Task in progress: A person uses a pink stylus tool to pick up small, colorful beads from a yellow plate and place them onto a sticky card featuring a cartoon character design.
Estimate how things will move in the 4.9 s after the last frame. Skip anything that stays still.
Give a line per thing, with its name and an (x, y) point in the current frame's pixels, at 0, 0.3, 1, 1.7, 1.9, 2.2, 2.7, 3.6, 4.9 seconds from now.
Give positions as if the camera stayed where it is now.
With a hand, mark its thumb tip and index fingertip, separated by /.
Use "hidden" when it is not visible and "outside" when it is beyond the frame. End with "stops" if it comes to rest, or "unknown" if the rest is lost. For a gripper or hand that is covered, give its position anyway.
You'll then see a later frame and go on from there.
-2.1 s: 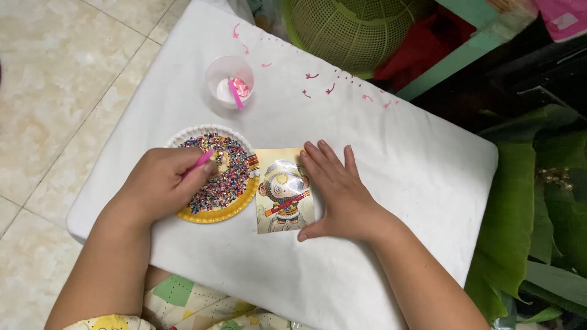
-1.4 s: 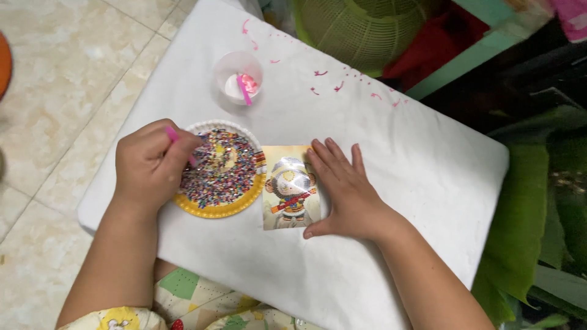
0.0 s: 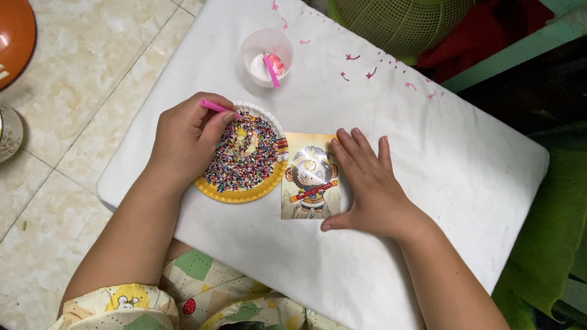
pink stylus pen: (221, 109) (227, 114) (218, 100) (241, 118) (240, 118) (239, 117) (310, 140) (288, 119) (213, 124)
left hand: (228, 111)/(232, 109) (234, 116)/(240, 113) (221, 103)/(227, 103) (248, 124)/(249, 121) (247, 124)/(247, 121) (247, 125)/(248, 120) (307, 152)/(309, 145) (293, 132)/(296, 120) (228, 138)/(228, 127)

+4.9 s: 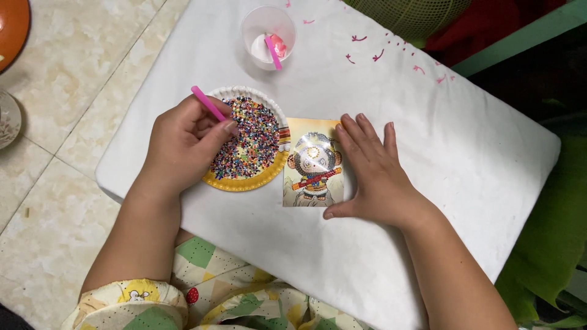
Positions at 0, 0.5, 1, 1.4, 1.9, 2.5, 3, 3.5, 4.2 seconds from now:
pink stylus pen: (215, 110) (207, 106) (212, 108) (231, 119) (240, 133) (228, 117) (242, 133) (200, 98) (195, 114)
left hand: (230, 125)/(230, 113) (226, 120)/(224, 109) (229, 121)/(227, 112) (241, 132)/(245, 128) (244, 149)/(253, 146) (237, 131)/(246, 127) (245, 146)/(258, 143) (217, 109)/(221, 100) (210, 125)/(206, 112)

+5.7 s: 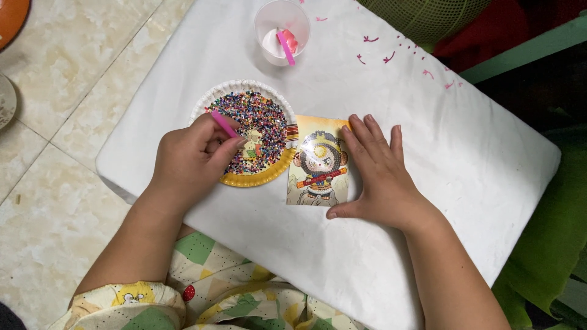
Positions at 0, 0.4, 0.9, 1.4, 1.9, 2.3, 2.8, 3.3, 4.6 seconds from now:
pink stylus pen: (227, 127) (224, 123) (323, 124) (322, 123) (302, 104) (246, 145) (251, 132) (243, 114) (245, 120)
left hand: (237, 140)/(234, 129) (238, 137)/(234, 125) (322, 140)/(317, 135) (322, 136)/(316, 133) (306, 122)/(305, 113) (253, 159)/(237, 173) (258, 145)/(259, 153) (252, 124)/(260, 125) (251, 131)/(261, 132)

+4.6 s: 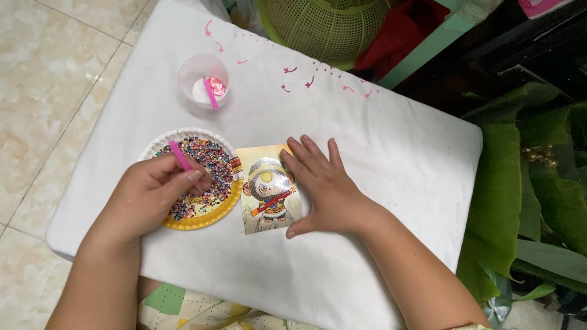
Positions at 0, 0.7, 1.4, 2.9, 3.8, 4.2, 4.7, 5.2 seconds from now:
pink stylus pen: (186, 166) (194, 168) (193, 169) (138, 152) (132, 174) (153, 183) (154, 183) (159, 183)
left hand: (194, 174)/(204, 173) (201, 177)/(210, 176) (201, 177)/(211, 177) (159, 159)/(165, 158) (147, 178)/(156, 179) (168, 193)/(168, 187) (168, 189)/(169, 183) (174, 191)/(174, 183)

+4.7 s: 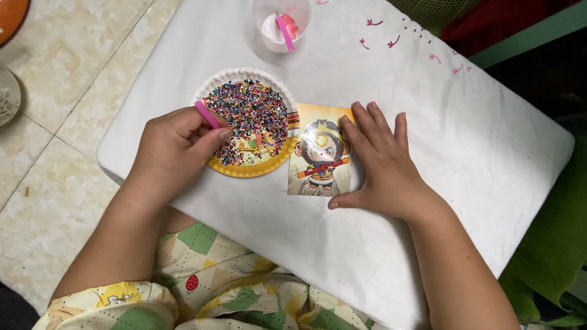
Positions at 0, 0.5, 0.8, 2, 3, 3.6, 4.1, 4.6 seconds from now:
left hand: (224, 131)/(226, 125) (230, 134)/(231, 126) (229, 132)/(230, 123) (232, 137)/(231, 133) (229, 137)/(228, 133) (232, 137)/(230, 134) (232, 139)/(230, 140) (230, 135)/(228, 132)

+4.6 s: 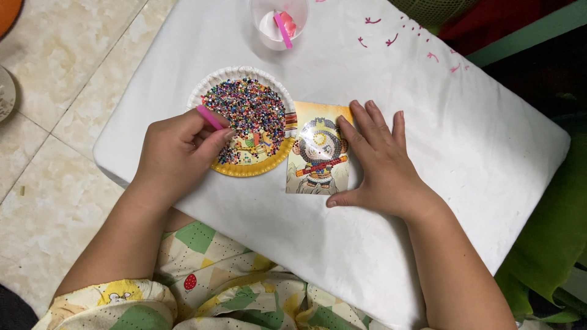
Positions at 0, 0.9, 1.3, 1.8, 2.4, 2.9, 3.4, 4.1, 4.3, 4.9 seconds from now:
pink stylus pen: (214, 122) (215, 123) (215, 121) (206, 117) (316, 118) (315, 119) (316, 119) (318, 121) (319, 122) (251, 71)
left hand: (227, 133)/(226, 131) (228, 135)/(226, 136) (227, 134)/(225, 135) (226, 129)/(222, 123) (323, 132)/(314, 133) (322, 132)/(303, 135) (324, 132)/(310, 133) (324, 134)/(308, 136) (325, 132)/(310, 135) (278, 86)/(276, 81)

